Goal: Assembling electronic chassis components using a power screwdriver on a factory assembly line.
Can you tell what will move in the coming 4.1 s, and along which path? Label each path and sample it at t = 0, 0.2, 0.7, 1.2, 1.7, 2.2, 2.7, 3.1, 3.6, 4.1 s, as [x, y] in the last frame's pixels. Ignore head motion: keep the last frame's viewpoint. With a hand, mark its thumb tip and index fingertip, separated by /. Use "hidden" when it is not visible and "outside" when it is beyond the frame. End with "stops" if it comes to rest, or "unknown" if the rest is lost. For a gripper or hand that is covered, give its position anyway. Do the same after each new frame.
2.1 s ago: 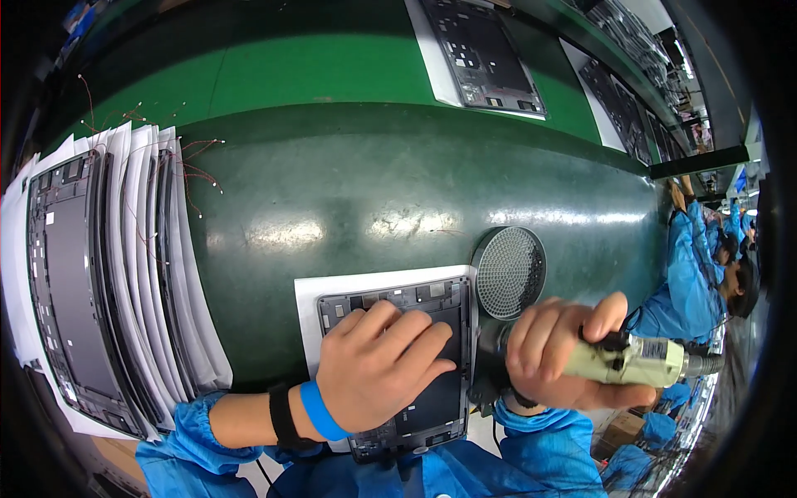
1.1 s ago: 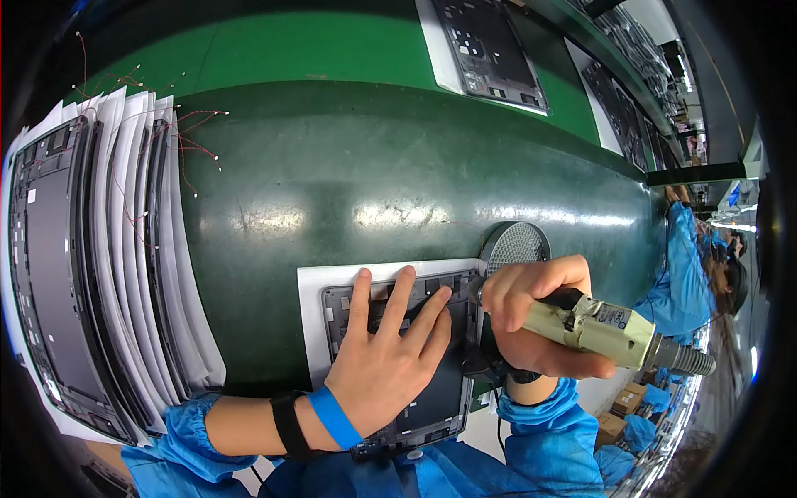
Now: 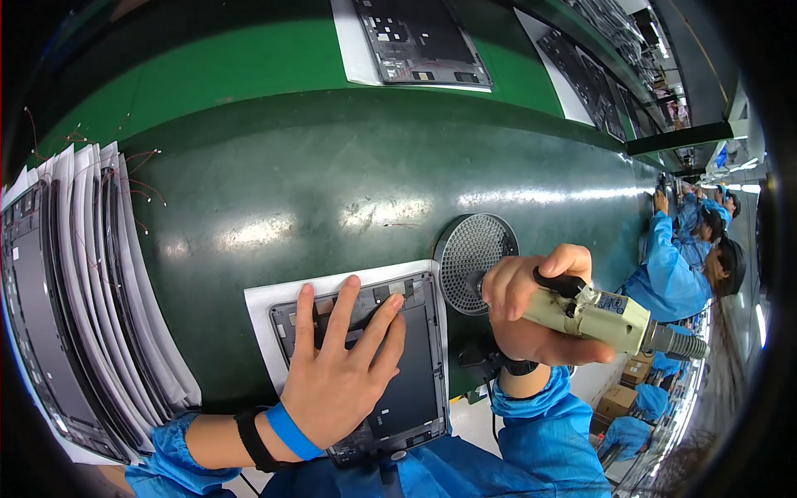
cream electric screwdriver: [588, 315] [586, 320] [590, 392] [497, 385] [495, 384] [626, 201] [580, 191] [583, 192] stops
gray tablet chassis with white sheet: [370, 366] [370, 366] [370, 366] [370, 366] [370, 366] [370, 366] [350, 392] hidden [40, 338] hidden
left hand: [388, 374]/[391, 328] [388, 374]/[390, 329] [377, 371]/[380, 339] [367, 375]/[373, 342] [384, 380]/[388, 348] [271, 469]/[275, 460] [304, 464]/[307, 435] unknown
right hand: [613, 371]/[555, 267] [610, 374]/[553, 272] [619, 451]/[567, 326] [539, 462]/[446, 316] [516, 452]/[434, 324] [660, 208]/[637, 183] [613, 189]/[589, 172] [615, 185]/[593, 170] [618, 186]/[598, 171] [623, 190]/[601, 173]

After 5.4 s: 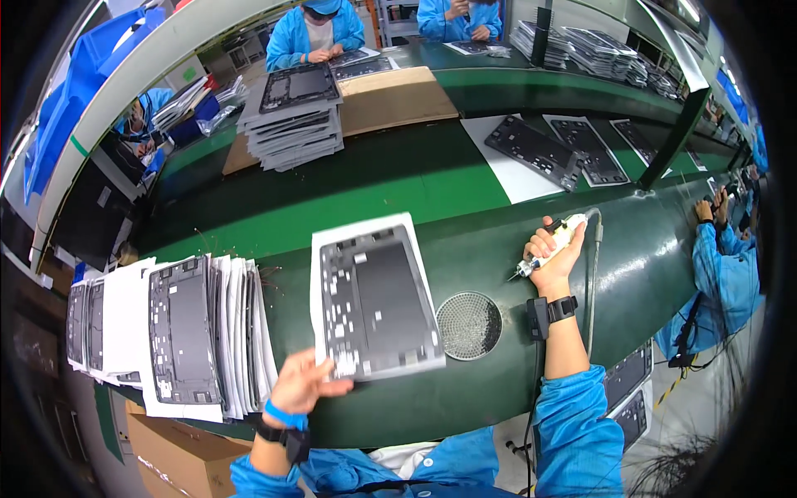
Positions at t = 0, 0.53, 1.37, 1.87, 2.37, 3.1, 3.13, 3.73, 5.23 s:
cream electric screwdriver: [553, 244] [559, 245] [562, 244] [562, 245] [564, 248] [569, 251] [570, 252] [588, 276] [463, 350]
gray tablet chassis with white sheet: [377, 301] [394, 412] [398, 405] stops
left hand: [332, 361]/[343, 354] [346, 482]/[355, 485] [410, 397]/[415, 367] [416, 393]/[416, 368] [422, 391]/[422, 365] [422, 394]/[423, 369] [422, 395]/[424, 369] [414, 401]/[414, 372] [412, 397]/[415, 373]
right hand: [586, 223]/[553, 223] [591, 221]/[558, 222] [591, 219]/[559, 224] [592, 222]/[560, 227] [596, 224]/[564, 226] [600, 228]/[568, 230] [601, 229]/[569, 231] [639, 251]/[584, 247] [475, 403]/[441, 325]

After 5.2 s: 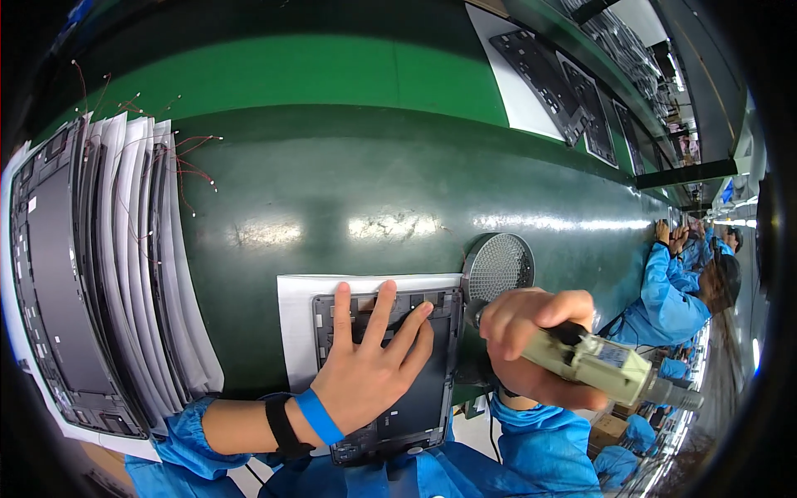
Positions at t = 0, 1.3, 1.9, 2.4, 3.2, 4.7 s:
cream electric screwdriver: [592, 360] [608, 319] [595, 306] [565, 360] [546, 352] [582, 223]
gray tablet chassis with white sheet: [389, 373] [389, 373] [389, 373] [389, 373] [389, 373] [336, 398]
left hand: [408, 362]/[416, 331] [408, 368]/[416, 334] [405, 366]/[416, 331] [409, 363]/[421, 329] [416, 365]/[430, 334] outside/[265, 476]
right hand: [597, 423]/[552, 313] [630, 370]/[587, 278] [616, 349]/[563, 264] [582, 421]/[521, 309] [567, 415]/[488, 308] [613, 212]/[592, 202]

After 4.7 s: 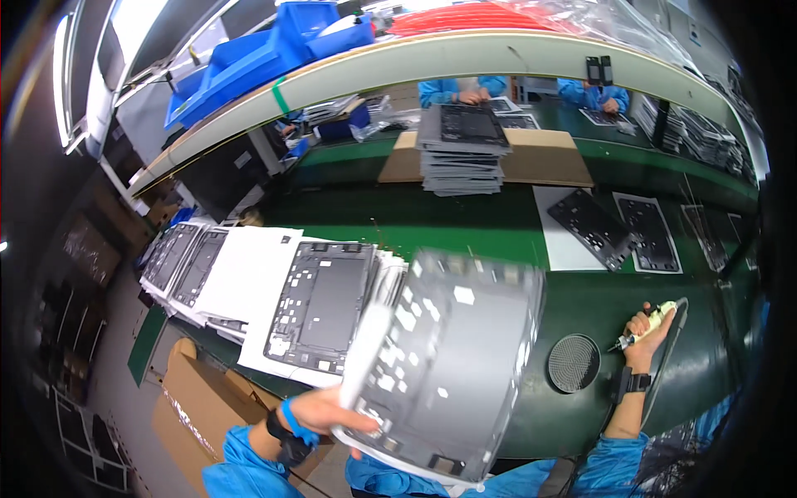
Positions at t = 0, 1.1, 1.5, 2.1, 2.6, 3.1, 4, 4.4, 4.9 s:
gray tablet chassis with white sheet: [448, 364] [316, 308] stops
gray tablet chassis with white sheet: [590, 228] [590, 228] [590, 228] [581, 223] [568, 223] [561, 221] [465, 423] [488, 423] [488, 423]
left hand: [376, 426]/[391, 409] [305, 374]/[296, 379] [574, 292]/[572, 291] [582, 266]/[580, 262] [556, 265]/[560, 255] [547, 260]/[555, 255] outside/[437, 492] [498, 427]/[516, 413] [513, 383]/[521, 374]

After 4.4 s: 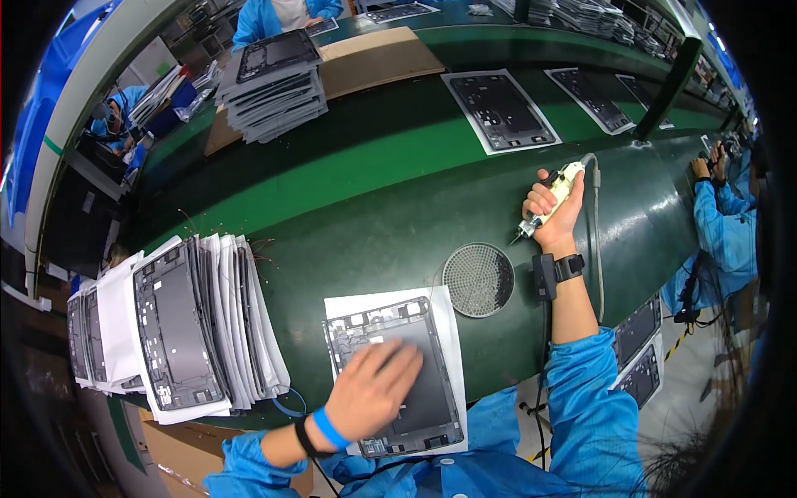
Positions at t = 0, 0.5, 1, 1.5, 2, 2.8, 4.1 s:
gray tablet chassis with white sheet: [391, 377] [391, 377] [391, 377] [391, 377] [391, 377] [401, 371] [404, 367]
left hand: [404, 380]/[415, 361] [401, 324]/[405, 311] [400, 315]/[399, 312] [400, 314]/[396, 309] [401, 320]/[414, 312] [408, 314]/[405, 309] [405, 311]/[404, 303]

